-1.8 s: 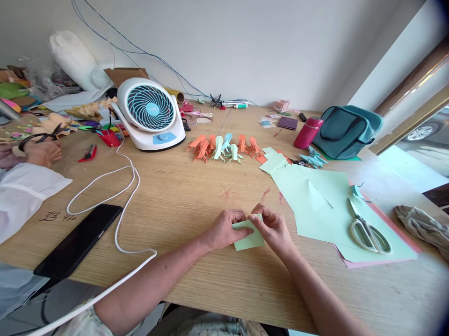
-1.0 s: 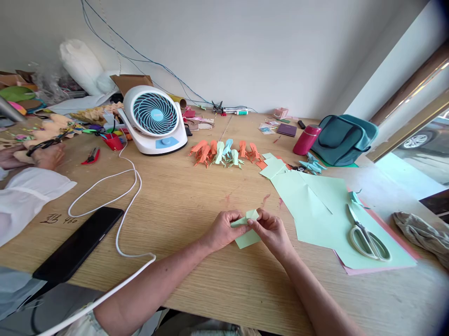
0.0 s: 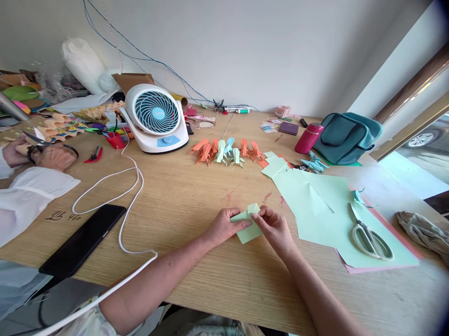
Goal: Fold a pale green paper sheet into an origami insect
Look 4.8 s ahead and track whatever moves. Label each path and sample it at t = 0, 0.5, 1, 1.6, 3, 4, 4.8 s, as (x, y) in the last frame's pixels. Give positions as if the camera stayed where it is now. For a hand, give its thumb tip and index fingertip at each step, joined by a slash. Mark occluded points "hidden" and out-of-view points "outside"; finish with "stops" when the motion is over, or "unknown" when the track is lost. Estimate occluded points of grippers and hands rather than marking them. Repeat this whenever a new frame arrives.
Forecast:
pale green folded origami paper: (248, 224) (246, 218) (249, 209) (247, 208) (255, 223) (261, 269) (260, 269)
left hand: (254, 222)/(241, 226) (250, 217)/(243, 221) (251, 216)/(247, 216) (245, 215)/(243, 215) (246, 220)/(254, 220) (253, 277)/(265, 271) (246, 275)/(244, 280)
right hand: (253, 215)/(258, 222) (253, 215)/(253, 218) (252, 214)/(255, 220) (254, 214)/(254, 212) (261, 212)/(258, 201) (274, 291)/(265, 280) (272, 292)/(267, 293)

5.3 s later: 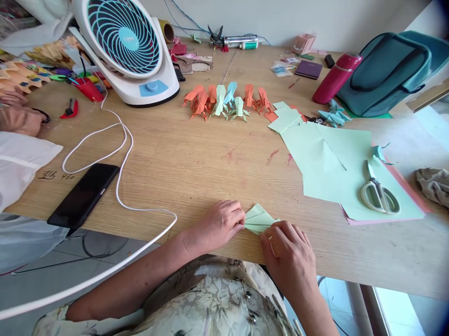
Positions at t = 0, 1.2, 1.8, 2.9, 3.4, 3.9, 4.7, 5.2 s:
pale green folded origami paper: (257, 220) (257, 219) (259, 217) (261, 221) (262, 220) (258, 219) (261, 223) (264, 230)
left hand: (245, 225)/(241, 228) (241, 220)/(239, 223) (246, 265)/(256, 230) (249, 273)/(256, 228) (252, 272)/(255, 227) (260, 275)/(262, 239) (259, 237)/(271, 231) (267, 244)/(268, 229)
right hand: (267, 233)/(267, 242) (266, 227)/(266, 229) (267, 227)/(267, 233) (263, 260)/(260, 236) (257, 259)/(261, 234) (267, 254)/(266, 230) (290, 252)/(284, 232) (283, 259)/(273, 241)

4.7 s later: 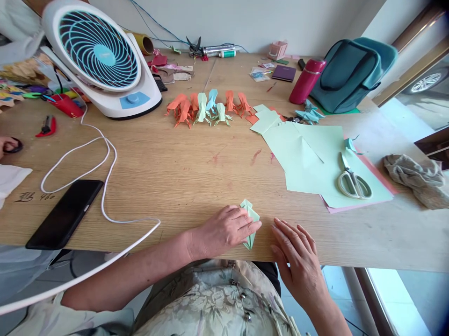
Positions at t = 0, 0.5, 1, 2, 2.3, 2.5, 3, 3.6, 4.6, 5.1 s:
pale green folded origami paper: (248, 222) (252, 228) (247, 234) (248, 237) (249, 236) (249, 236) (250, 235) (247, 234) (248, 235) (245, 229)
left hand: (248, 236)/(259, 228) (256, 242)/(256, 227) (254, 271)/(257, 235) (243, 250)/(244, 253) (245, 246)/(243, 252) (245, 245)/(245, 249) (246, 239)/(244, 246) (241, 244)/(244, 244) (248, 292)/(262, 247) (247, 289)/(258, 241)
right hand: (278, 246)/(270, 228) (272, 254)/(261, 238) (259, 269)/(256, 249) (262, 259)/(255, 252) (266, 257)/(256, 251) (265, 252)/(257, 251) (263, 246)/(260, 245) (262, 246)/(257, 249) (276, 267)/(261, 254) (278, 250)/(270, 244)

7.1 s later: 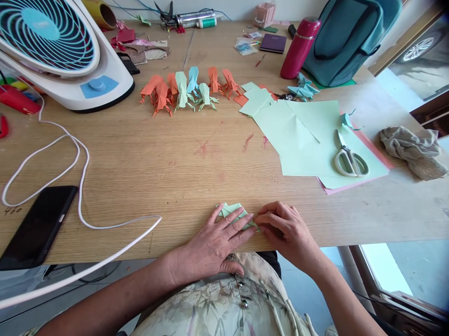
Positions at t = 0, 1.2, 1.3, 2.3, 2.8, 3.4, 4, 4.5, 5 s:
pale green folded origami paper: (235, 216) (238, 223) (237, 222) (232, 230) (239, 201) (237, 191) stops
left hand: (247, 279)/(258, 230) (238, 230)/(243, 218) (237, 230)/(239, 215) (250, 220)/(252, 225) (264, 194)/(257, 212) (253, 186)/(255, 203) (251, 190)/(260, 201) (256, 188)/(260, 202) (255, 188)/(260, 199)
right hand: (263, 224)/(255, 224) (269, 232)/(260, 225) (269, 231)/(259, 225) (247, 214)/(255, 219) (253, 180)/(253, 190) (245, 173)/(249, 180) (245, 176)/(251, 181) (244, 176)/(249, 181) (245, 172)/(249, 180)

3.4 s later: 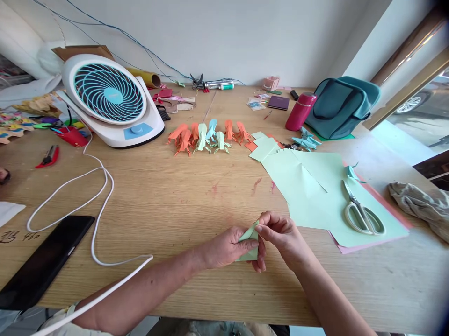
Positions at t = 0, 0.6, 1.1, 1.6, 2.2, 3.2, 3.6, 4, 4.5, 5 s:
pale green folded origami paper: (248, 245) (247, 248) (247, 249) (248, 246) (243, 231) (237, 243) (237, 249) (234, 238) (238, 239) (239, 241)
left hand: (264, 242)/(265, 259) (262, 246)/(271, 257) (267, 245)/(270, 259) (267, 244)/(270, 254) (258, 231)/(243, 231) (250, 224)/(233, 228) (248, 221)/(231, 228) (241, 211)/(228, 219) (242, 212)/(229, 221) (239, 209)/(229, 220)
right hand: (257, 227)/(259, 232) (256, 229)/(262, 233) (255, 229)/(260, 233) (256, 226)/(260, 232) (256, 220)/(261, 233) (244, 233)/(256, 245) (242, 232)/(252, 245) (242, 231)/(252, 242) (232, 241)/(248, 247) (233, 242)/(245, 250)

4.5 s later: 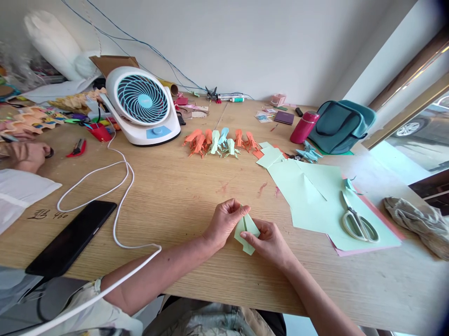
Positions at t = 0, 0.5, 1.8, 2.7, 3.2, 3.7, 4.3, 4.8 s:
pale green folded origami paper: (246, 231) (248, 233) (247, 237) (254, 226) (251, 229) (251, 229) (249, 229) (247, 222)
left hand: (253, 206)/(239, 215) (250, 203)/(239, 214) (254, 212)/(248, 218) (258, 218)/(247, 221) (258, 223)/(240, 223) (257, 217)/(241, 222) (256, 218)/(241, 222) (253, 210)/(237, 216)
right hand: (241, 233)/(254, 240) (242, 234)/(252, 242) (241, 236)/(252, 244) (248, 226)/(255, 235) (246, 228)/(253, 236) (245, 229)/(255, 236) (244, 231)/(254, 237) (254, 217)/(257, 233)

